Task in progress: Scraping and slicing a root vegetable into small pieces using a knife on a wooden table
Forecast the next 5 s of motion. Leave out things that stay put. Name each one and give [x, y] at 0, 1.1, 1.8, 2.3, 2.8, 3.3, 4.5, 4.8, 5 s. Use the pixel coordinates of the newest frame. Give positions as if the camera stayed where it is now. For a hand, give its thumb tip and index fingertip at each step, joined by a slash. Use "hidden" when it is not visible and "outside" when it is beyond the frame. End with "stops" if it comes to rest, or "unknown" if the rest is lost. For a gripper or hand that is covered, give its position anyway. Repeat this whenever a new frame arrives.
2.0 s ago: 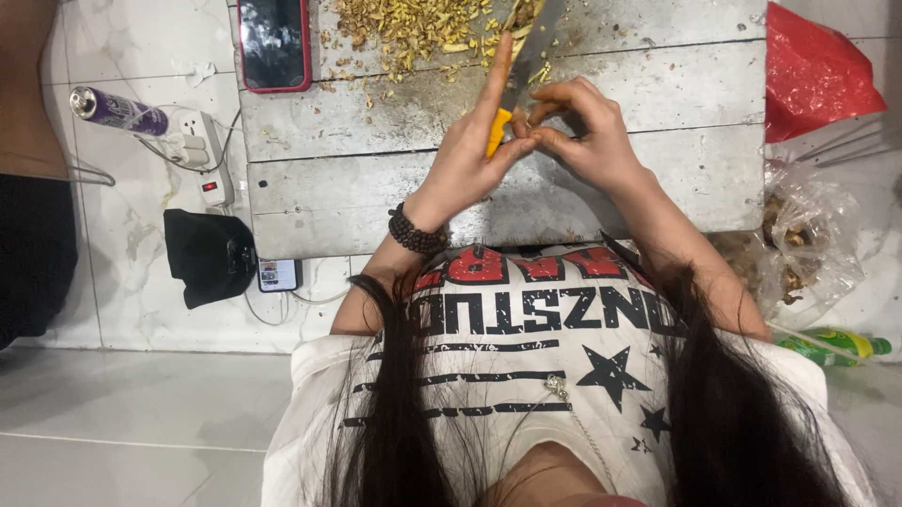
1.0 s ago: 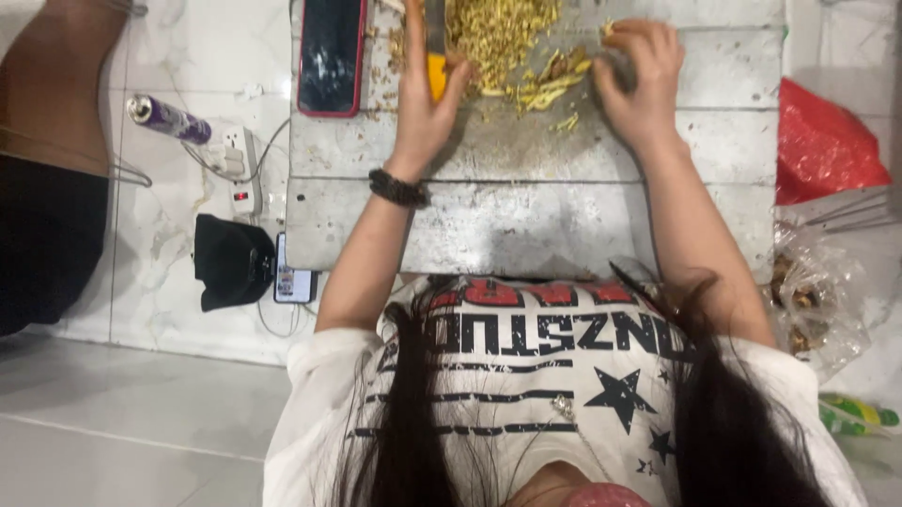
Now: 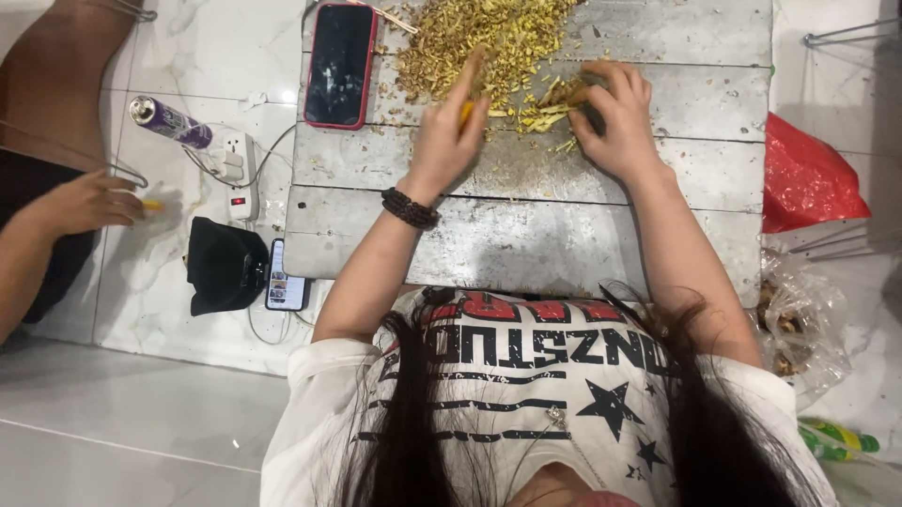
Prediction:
knife with yellow handle: [481, 70] [500, 69] [506, 84] [469, 70] [506, 77] [505, 83] [469, 60] [495, 93] [501, 104]
thin sliver of yellow root: [571, 104] [568, 102] [559, 110] [560, 112] [554, 115] stops
left hand: [488, 105]/[476, 55] [476, 110]/[476, 69] [493, 120]/[493, 75] [468, 95]/[465, 52] [486, 106]/[495, 79] [489, 114]/[494, 87] [453, 97]/[458, 67] [483, 120]/[488, 97] [487, 125]/[492, 99]
right hand: [572, 114]/[572, 105] [576, 102]/[578, 102] [567, 110]/[567, 111] [566, 109]/[565, 106] [565, 114]/[563, 112] [565, 115]/[564, 113] [560, 117]/[558, 118] stops

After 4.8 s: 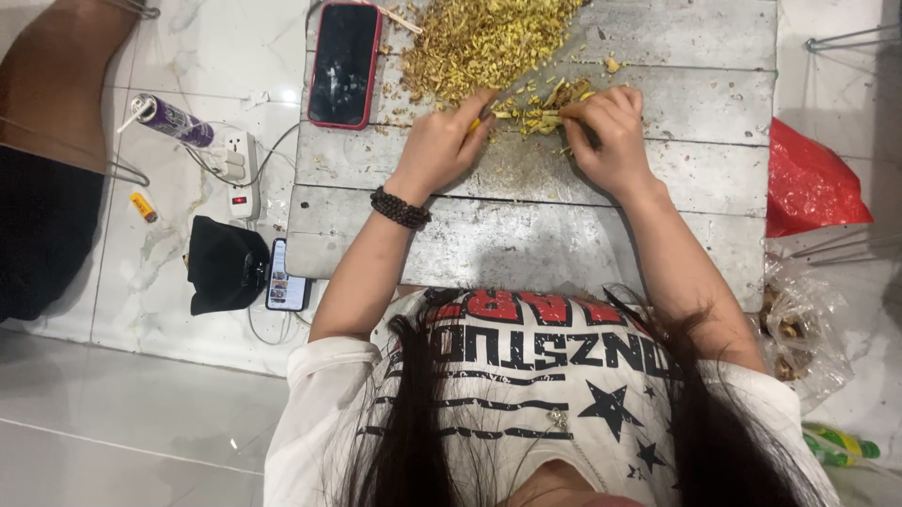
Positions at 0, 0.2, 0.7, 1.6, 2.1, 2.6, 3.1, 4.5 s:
knife with yellow handle: [502, 93] [508, 104] [515, 103] [518, 106] [519, 107] [517, 108] [518, 109] [511, 99]
thin sliver of yellow root: [555, 114] [556, 117] [556, 116] [556, 114] [556, 113] [555, 115] [554, 115] [575, 105]
left hand: [490, 120]/[494, 97] [494, 125]/[499, 99] [499, 130]/[504, 104] [502, 132]/[507, 106] [503, 135]/[507, 107] [501, 134]/[506, 107] [503, 136]/[507, 109] [492, 125]/[496, 101]
right hand: [566, 119]/[564, 119] [566, 119]/[565, 121] [566, 121]/[563, 121] [565, 121]/[562, 120] [566, 120]/[562, 119] [565, 120]/[561, 120] [564, 122]/[559, 120] [584, 103]/[581, 104]

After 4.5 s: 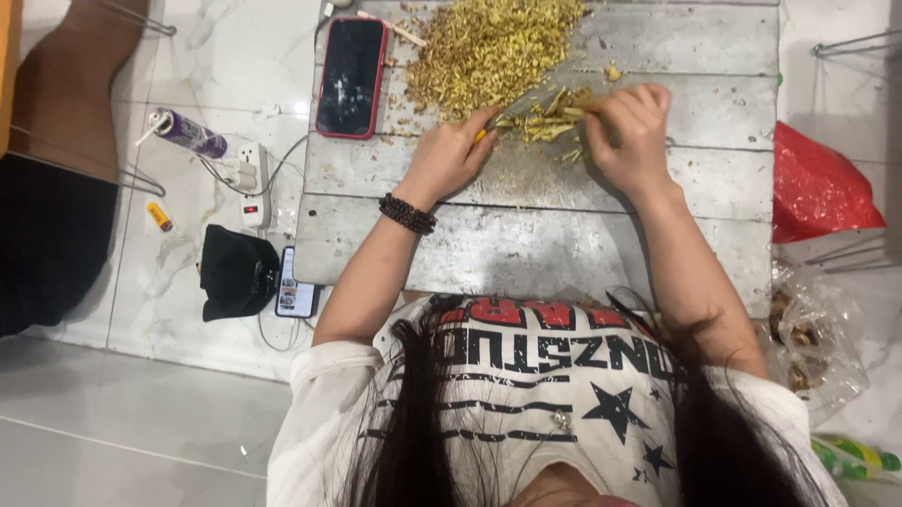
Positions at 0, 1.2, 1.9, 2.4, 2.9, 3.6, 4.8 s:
knife with yellow handle: [513, 107] [538, 129] [568, 168] stops
thin sliver of yellow root: [576, 111] [604, 148] stops
left hand: [494, 133]/[498, 109] [523, 162]/[538, 122] [523, 201]/[568, 163] [519, 209]/[570, 167] [522, 210]/[569, 164] [519, 212]/[568, 164] [517, 219]/[566, 170]
right hand: [585, 110]/[583, 111] [615, 155]/[611, 154] [607, 165]/[601, 161] [609, 162]/[601, 160] [610, 162]/[601, 160] [609, 161]/[600, 159] [610, 159]/[599, 152]

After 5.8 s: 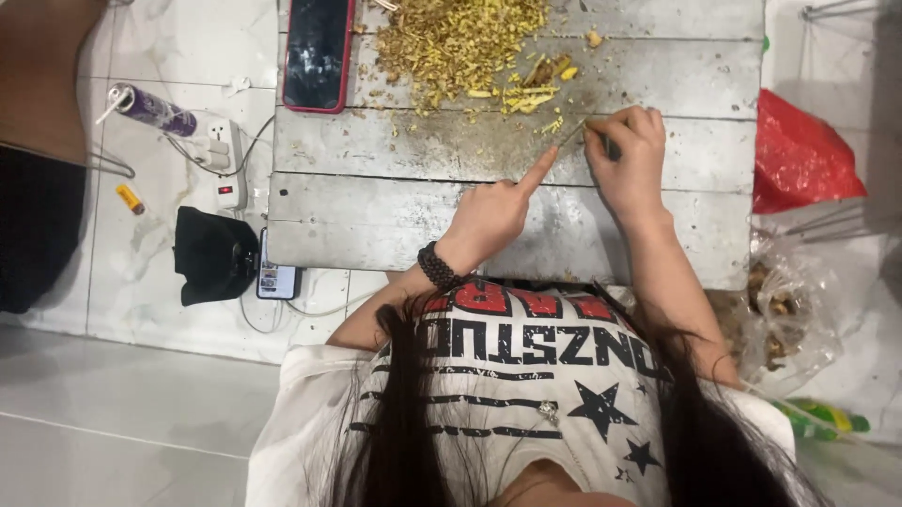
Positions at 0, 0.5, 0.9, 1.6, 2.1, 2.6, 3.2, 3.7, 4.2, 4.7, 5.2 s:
knife with yellow handle: [551, 152] [554, 141] [556, 144] [559, 144] stops

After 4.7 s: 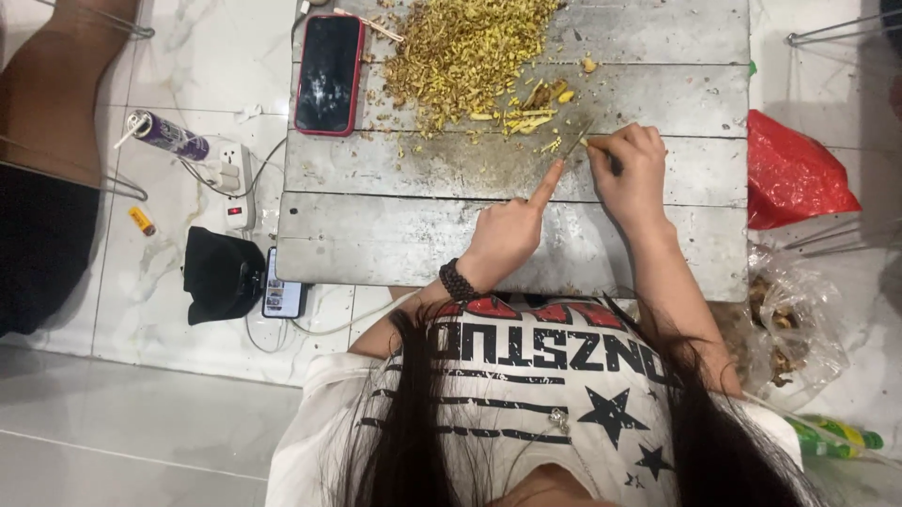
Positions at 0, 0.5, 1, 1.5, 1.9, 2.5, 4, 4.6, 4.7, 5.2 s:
left hand: [530, 220]/[560, 171] [530, 220]/[561, 172] [527, 217]/[561, 169] [514, 225]/[549, 172] [517, 228]/[555, 172] [510, 235]/[550, 173] [518, 226]/[558, 169] [521, 215]/[565, 165] stops

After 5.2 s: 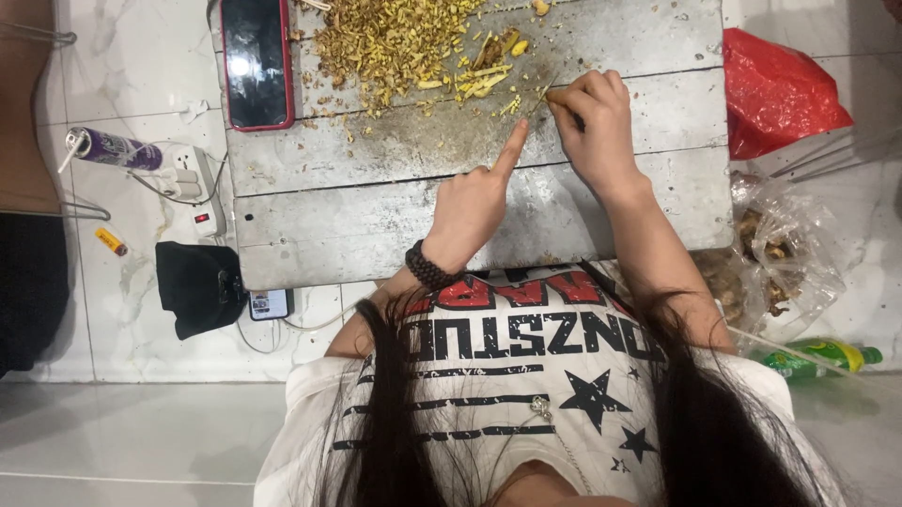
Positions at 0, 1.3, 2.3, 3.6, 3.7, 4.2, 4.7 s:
left hand: [482, 185]/[522, 122] [484, 189]/[523, 127] [481, 183]/[521, 117] [498, 174]/[511, 116] [496, 178]/[511, 118] [489, 185]/[517, 124] [491, 186]/[520, 127]

